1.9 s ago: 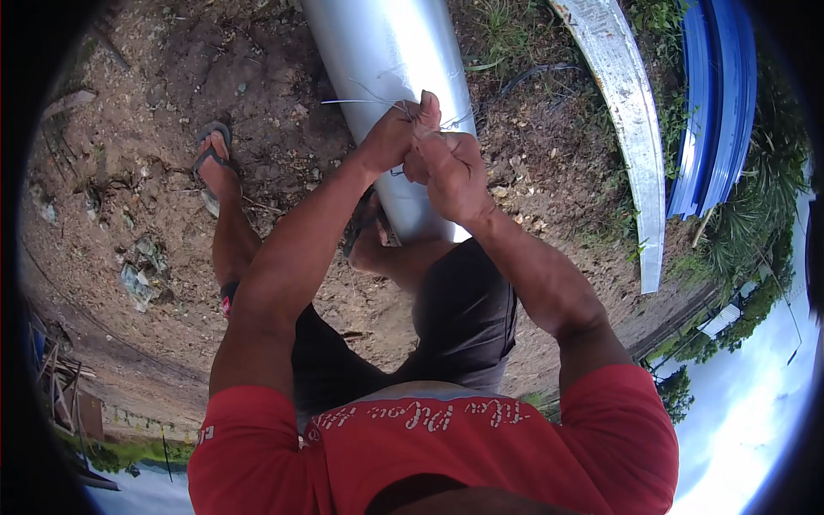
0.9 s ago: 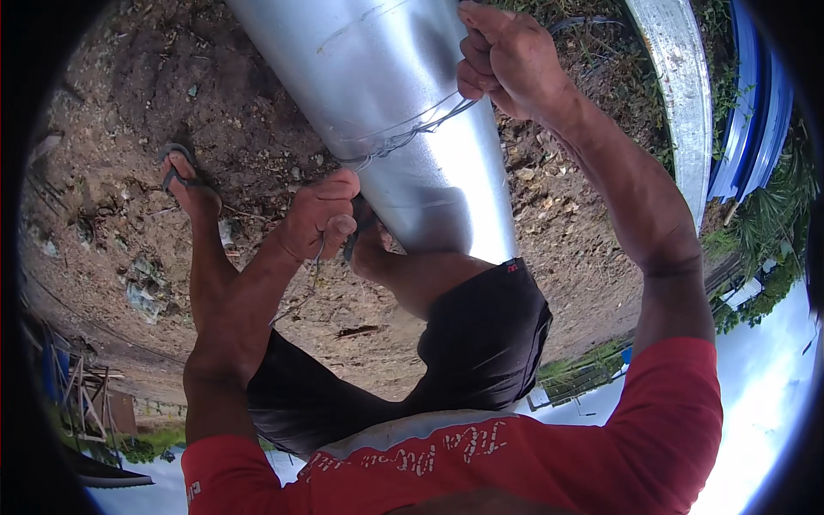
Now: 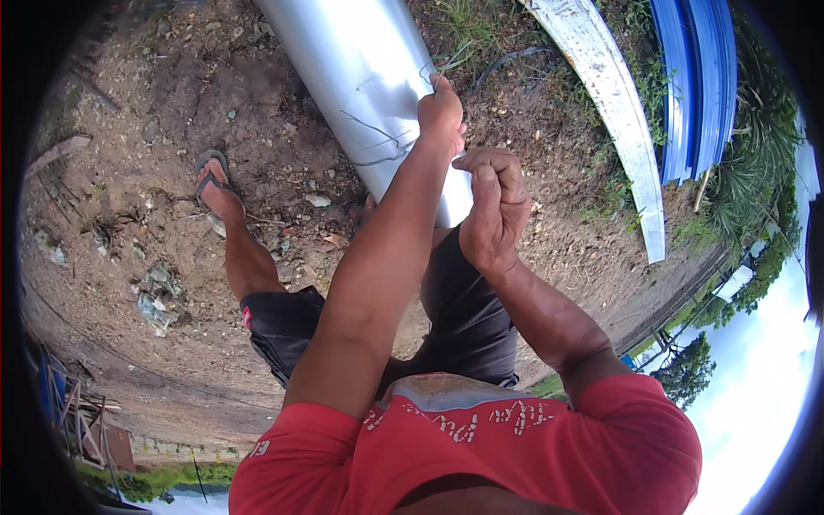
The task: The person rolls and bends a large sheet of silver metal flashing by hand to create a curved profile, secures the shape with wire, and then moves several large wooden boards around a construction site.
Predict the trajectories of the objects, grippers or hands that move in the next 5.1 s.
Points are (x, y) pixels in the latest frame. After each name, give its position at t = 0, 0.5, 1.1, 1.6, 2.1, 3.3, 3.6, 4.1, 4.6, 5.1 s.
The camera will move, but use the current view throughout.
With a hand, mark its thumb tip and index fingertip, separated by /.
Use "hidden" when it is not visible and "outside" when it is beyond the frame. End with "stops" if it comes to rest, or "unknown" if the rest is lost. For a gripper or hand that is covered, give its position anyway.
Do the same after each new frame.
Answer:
rolled silver metal sheet: (367, 75) (367, 75) (367, 75) (367, 75) (374, 61) (423, 173) (472, 166) (515, 42) (605, 37) outside
thin tie wire: (393, 148) (402, 146) (409, 149) (425, 136) (380, 155) (361, 132) (377, 109) (365, 75) (440, 47) outside
left hand: (428, 77)/(441, 98) (404, 54)/(411, 80) (478, 85)/(482, 109) (481, 91)/(447, 88) (302, 141)/(321, 152) (296, 121)/(270, 147) (258, 140)/(280, 156) (350, 108)/(382, 113) (383, 62)/(414, 62) outside
right hand: (422, 182)/(411, 157) (385, 170)/(381, 183) (368, 218)/(370, 209) (392, 145)/(358, 143) (421, 190)/(410, 203) (482, 315)/(473, 302) (551, 334)/(536, 332) (665, 375)/(638, 379) (685, 303)/(666, 302) (707, 133)/(696, 135)

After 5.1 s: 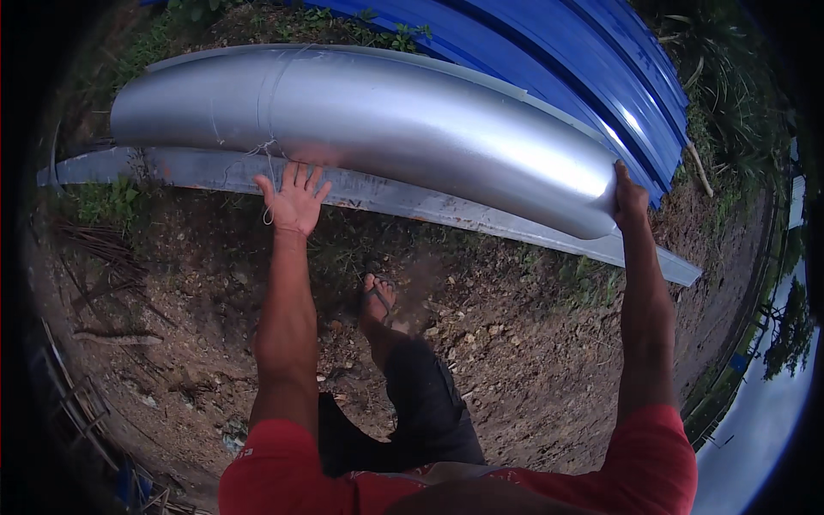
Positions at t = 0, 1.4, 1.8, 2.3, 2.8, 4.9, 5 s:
rolled silver metal sheet: (360, 113) (208, 263) (208, 263) hidden hidden hidden hidden
left hand: (255, 185)/(291, 165) outside outside/(413, 507) (386, 510)/(390, 500) outside outside outside
right hand: (614, 167)/(608, 176) (363, 369)/(370, 355) (214, 383)/(213, 384) (181, 480)/(183, 468) (229, 507)/(227, 502) outside outside

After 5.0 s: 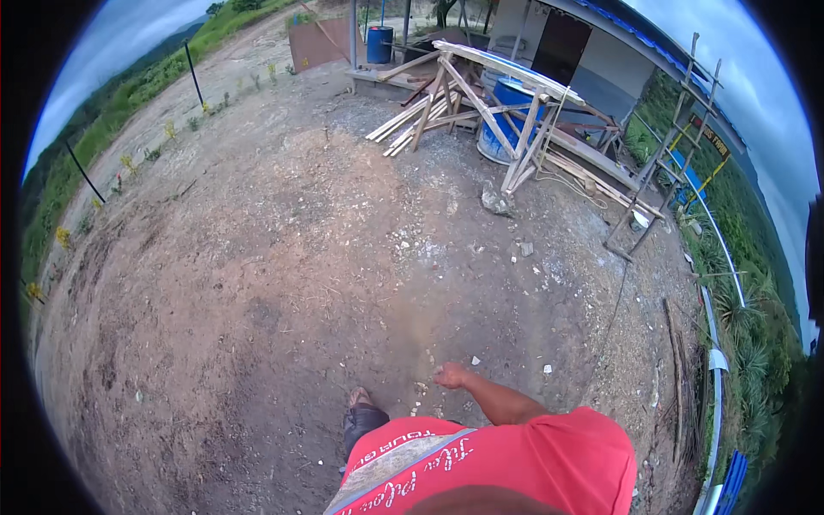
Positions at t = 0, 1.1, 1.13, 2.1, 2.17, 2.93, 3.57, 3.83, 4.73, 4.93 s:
left hand: (342, 474)/(341, 478) (270, 238)/(271, 243) (267, 233)/(269, 237) (267, 171)/(268, 173) (263, 165)/(264, 167) (264, 114)/(264, 117) (286, 72)/(285, 74) (288, 77)/(288, 79) (320, 51)/(320, 53) (326, 57)/(325, 58)
right hand: (433, 380)/(436, 373) (382, 203)/(385, 205) (380, 206)/(382, 208) (331, 116)/(334, 118) (329, 120)/(332, 122) (312, 96)/(314, 98) (308, 99)/(310, 100) (314, 86)/(314, 87) (320, 77)/(321, 79) (329, 75)/(330, 76)

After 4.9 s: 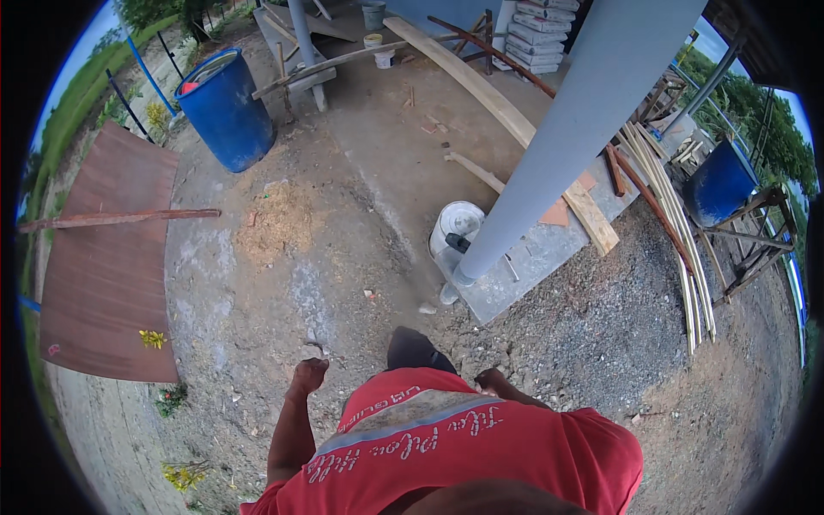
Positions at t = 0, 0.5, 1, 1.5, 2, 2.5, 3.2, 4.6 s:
wide pale wooden plank: (496, 103) (496, 103) (496, 103) (496, 103) (496, 103) (496, 103) (469, 87) (436, 75)
left hand: (324, 367)/(323, 369) (289, 293)/(285, 298) (314, 145)/(314, 152) (336, 113)/(334, 117) (376, 61)/(377, 63) (423, 56)/(421, 59) (464, 79)/(458, 83) (453, 65)/(447, 71)
right hand: (483, 392)/(478, 386) (422, 280)/(422, 280) (422, 224)/(425, 225) (434, 108)/(434, 112) (419, 137)/(421, 140) (438, 114)/(438, 118) (514, 148)/(509, 155) (508, 121)/(502, 135)

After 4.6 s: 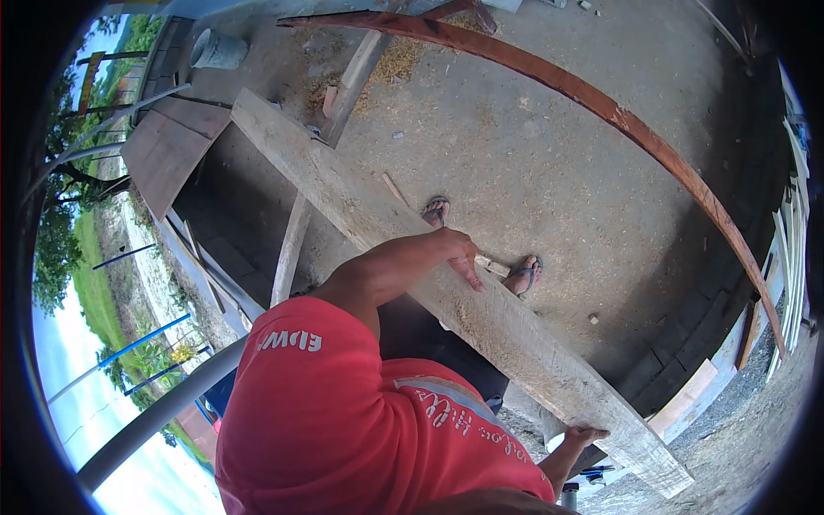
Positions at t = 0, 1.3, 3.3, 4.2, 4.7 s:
wide pale wooden plank: (451, 294) (535, 346) (700, 384) (719, 404) (713, 392)
left hand: (481, 296)/(466, 271) (428, 234)/(423, 213) (650, 263)/(636, 236) (729, 399)/(728, 381) (718, 381)/(719, 361)
right hand: (613, 438)/(607, 417) (576, 388)/(556, 376) (701, 401)/(695, 390) (720, 418)/(716, 415) (717, 412)/(710, 414)

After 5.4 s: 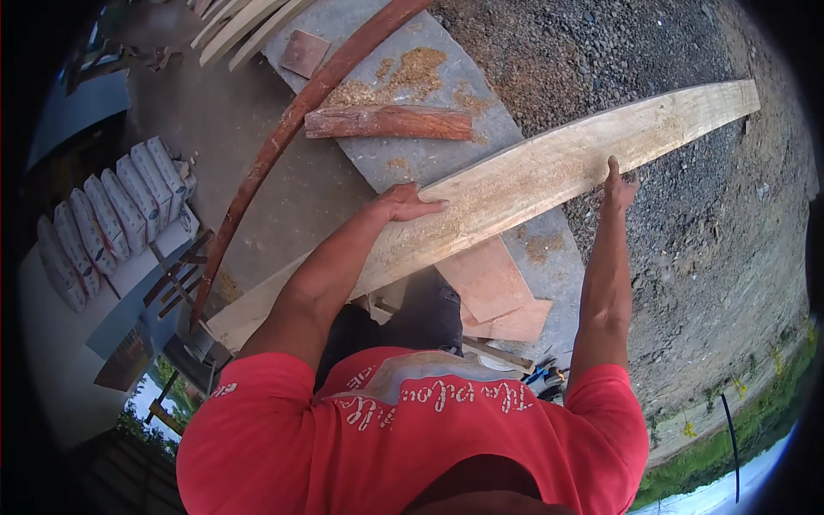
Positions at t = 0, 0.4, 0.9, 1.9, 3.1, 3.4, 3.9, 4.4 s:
wide pale wooden plank: (483, 202) (352, 268) (388, 248) (378, 253) (335, 276) stops
long reddish-brown wooden beam: (283, 133) (283, 133) (283, 133) (283, 133) (283, 133) (281, 198) (247, 227) (225, 313)
left hand: (451, 211)/(428, 193) (251, 281)/(240, 283) (230, 307)/(241, 306) (234, 315)/(248, 310) (228, 313)/(213, 298) (219, 298)/(212, 277) (207, 316)/(205, 302) (210, 334)/(204, 328)
right hand: (610, 165)/(634, 185) (444, 270)/(468, 260) (406, 248)/(416, 244) (424, 241)/(442, 243) (381, 321)/(396, 320) (315, 365)/(329, 369) (214, 323)/(223, 321) (240, 217)/(256, 203)

